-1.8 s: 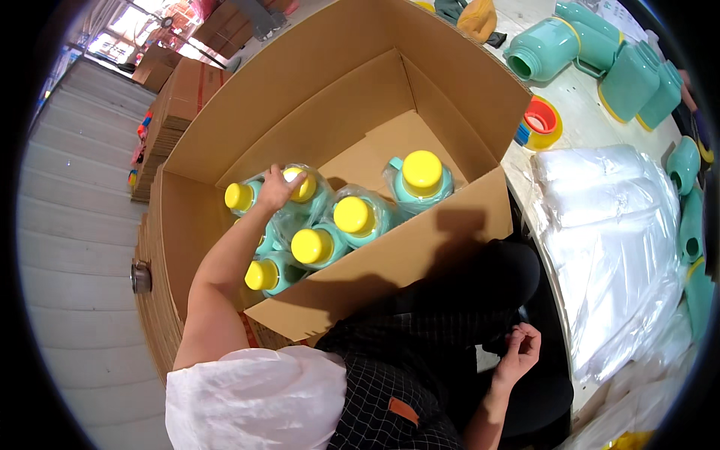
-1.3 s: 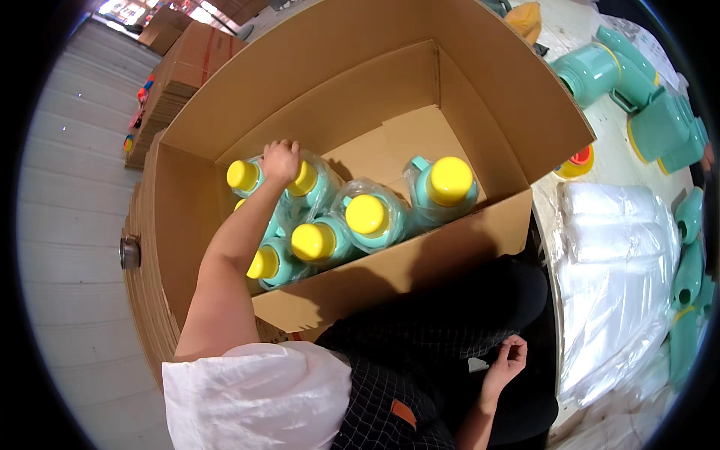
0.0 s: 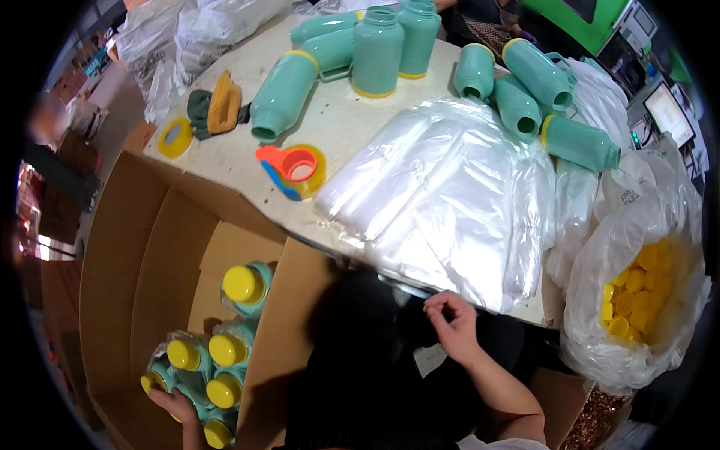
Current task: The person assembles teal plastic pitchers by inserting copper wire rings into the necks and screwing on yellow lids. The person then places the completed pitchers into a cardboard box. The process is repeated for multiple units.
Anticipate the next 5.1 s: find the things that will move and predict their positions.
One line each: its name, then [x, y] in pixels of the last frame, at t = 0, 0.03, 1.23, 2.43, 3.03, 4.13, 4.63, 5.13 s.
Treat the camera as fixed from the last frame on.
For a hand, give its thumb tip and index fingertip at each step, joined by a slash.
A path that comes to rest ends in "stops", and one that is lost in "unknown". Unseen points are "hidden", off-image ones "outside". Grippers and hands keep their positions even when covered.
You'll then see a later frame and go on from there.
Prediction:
teal pitcher: hidden hidden [458, 126] [407, 379] [409, 398] [404, 397] [411, 406] [469, 371]
copper ring: hidden hidden hidden [605, 407] [428, 371] [406, 386] [411, 408] [456, 389]
left hand: [174, 388]/[153, 376] [164, 381]/[142, 368] [436, 57]/[428, 47] [428, 318]/[428, 298] [421, 363]/[428, 328] [387, 365]/[400, 348] [415, 359]/[420, 348] [389, 344]/[422, 350]
right hand: [429, 308]/[428, 307] [436, 299]/[436, 297] [436, 303]/[483, 260] [602, 418]/[604, 416] [451, 361]/[441, 348] [432, 359]/[433, 347] [437, 358]/[431, 340] [483, 442]/[537, 414]

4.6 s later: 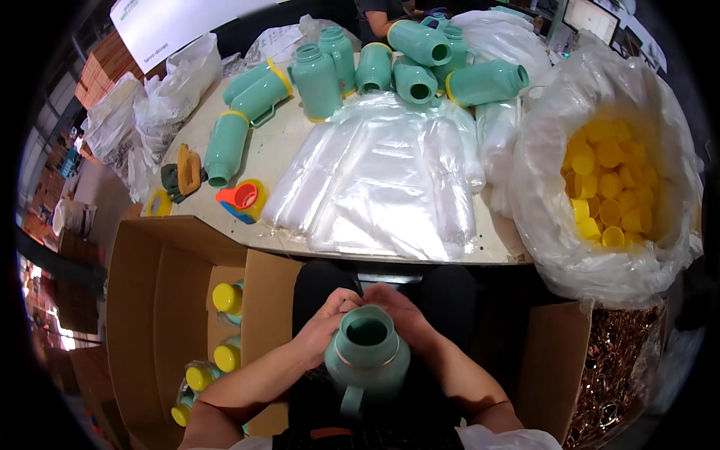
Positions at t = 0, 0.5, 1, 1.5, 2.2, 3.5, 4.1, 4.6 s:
teal pitcher: [367, 360] [406, 310] [391, 318] [363, 270] [414, 346] [409, 341] [393, 319] [156, 292]
copper ring: [367, 362] [391, 329] [391, 332] [391, 334] hidden hidden hidden hidden
yellow lid: hidden hidden [579, 159] [551, 248] [353, 374] hidden hidden [144, 314]
clear plastic bag: hidden hidden hidden hidden [400, 225] [438, 244] [383, 311] [164, 281]
left hand: [355, 312]/[359, 303] [335, 307]/[371, 309] [346, 348]/[350, 320] [326, 305]/[320, 284] [408, 255]/[414, 240] [420, 257]/[422, 262] [354, 368]/[333, 333] [145, 295]/[151, 295]
right hand: [372, 306]/[365, 293] [418, 376]/[460, 332] [568, 156]/[594, 163] [541, 252]/[563, 238] [449, 324]/[442, 289] [435, 275]/[441, 266] [404, 368]/[412, 342] [284, 394]/[260, 357]

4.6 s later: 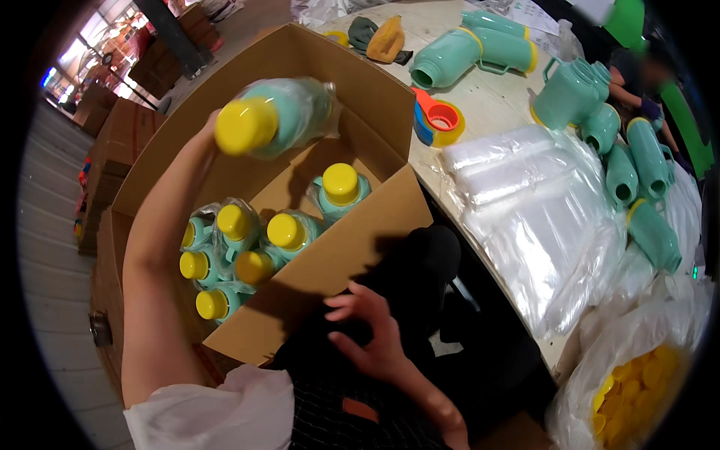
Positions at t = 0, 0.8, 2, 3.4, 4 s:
teal pitcher: [281, 116] [362, 171] stops
yellow lid: [245, 126] [361, 156] stops
clear plastic bag: [298, 112] [363, 175] stops
teal pitcher: [446, 58] [446, 58] [470, 236] [417, 336] [423, 350]
copper ring: hidden hidden hidden [523, 348] [460, 346]
left hand: [255, 105]/[261, 110] [297, 82]/[285, 78] [465, 239]/[463, 209] [513, 299]/[520, 290] [456, 323]/[479, 309]
right hand: [335, 333]/[350, 284] [489, 293]/[491, 284] [532, 334]/[537, 271] [548, 367]/[555, 352] [483, 355]/[486, 334]

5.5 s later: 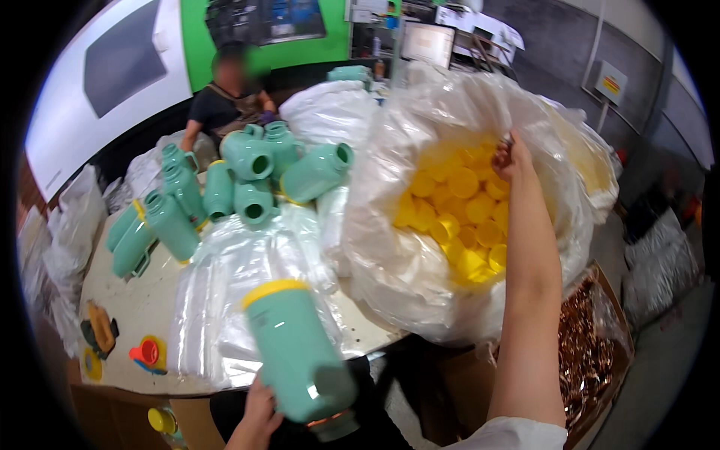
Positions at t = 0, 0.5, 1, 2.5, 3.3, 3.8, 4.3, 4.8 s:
teal pitcher: [297, 354] [373, 357] [399, 315] [270, 418] [298, 446] [298, 448] [297, 430] [300, 426]
copper ring: [328, 418] [400, 396] [444, 353] [315, 437] hidden hidden hidden hidden
yellow lid: hidden hidden [477, 373] outside outside outside outside outside
large plastic sack of yellow lids: [467, 208] [449, 229] [436, 227] stops
left hand: [283, 381]/[282, 361] [350, 379]/[345, 370] [386, 347]/[381, 331] [260, 430]/[249, 417] outside/[275, 436] outside/[293, 445] [264, 387]/[258, 372] [256, 346]/[257, 351]
right hand: [511, 127]/[499, 140] [574, 193]/[553, 191] [464, 310]/[481, 279] [377, 426]/[375, 395] [414, 305]/[420, 287] [350, 367]/[340, 353] [328, 410]/[315, 403] [304, 390]/[306, 389]

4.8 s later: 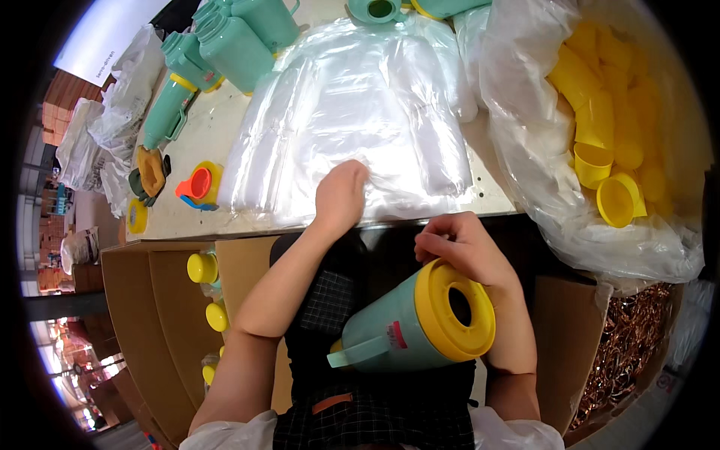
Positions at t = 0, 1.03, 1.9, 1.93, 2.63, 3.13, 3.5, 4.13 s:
teal pitcher: [414, 321] [375, 294] [228, 336] [230, 340] [212, 344] stops
yellow lid: [338, 351] hidden [226, 305] [224, 302] [221, 329] [219, 350] [214, 337] [214, 337]
clear plastic bag: [366, 174] [343, 291] [211, 352] [211, 355] [152, 335] stops
left hand: [362, 170]/[360, 177] [327, 346]/[297, 312] [238, 348]/[248, 354] [240, 352]/[249, 357] [236, 272]/[231, 266] [202, 344]/[206, 341] [201, 323]/[184, 312] [289, 321]/[273, 292]
right hand: [418, 249]/[419, 247] [389, 350]/[401, 322] [273, 346]/[255, 320] [288, 341]/[272, 316] [396, 294]/[392, 277] [381, 298]/[375, 282] [509, 283]/[512, 278] [438, 268]/[441, 258]

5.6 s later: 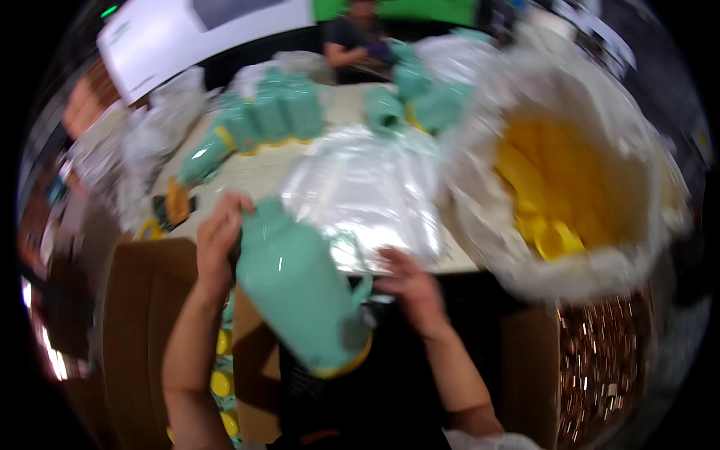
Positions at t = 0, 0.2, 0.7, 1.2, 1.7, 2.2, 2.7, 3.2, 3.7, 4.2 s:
teal pitcher: [302, 287] [333, 363] [378, 358] [363, 353] [351, 355] [356, 360] [360, 369] [384, 338] [342, 291] [329, 305]
copper ring: hidden hidden hidden [582, 330] [348, 317] [358, 347] [358, 375] [371, 340] [372, 327] [364, 361]
yellow lid: [557, 240] [557, 240] [557, 240] [557, 240] [557, 240] [557, 240] [557, 240] [557, 240] [555, 233] [369, 374]
left hand: [235, 220]/[245, 223] [316, 291]/[319, 297] [355, 312]/[362, 285] [345, 305]/[353, 290] [326, 303]/[341, 283] [338, 344]/[333, 310] [344, 325]/[355, 318] [334, 349]/[353, 349] [334, 325]/[331, 304] [306, 338]/[307, 313]
right hand: [396, 283]/[387, 266] [364, 340]/[351, 332] [566, 311]/[565, 320] [590, 318]/[585, 321] [366, 317]/[361, 303] [370, 339]/[380, 334] [364, 324]/[359, 321] [401, 373]/[434, 328] [544, 236]/[554, 234] [414, 353]/[416, 314]

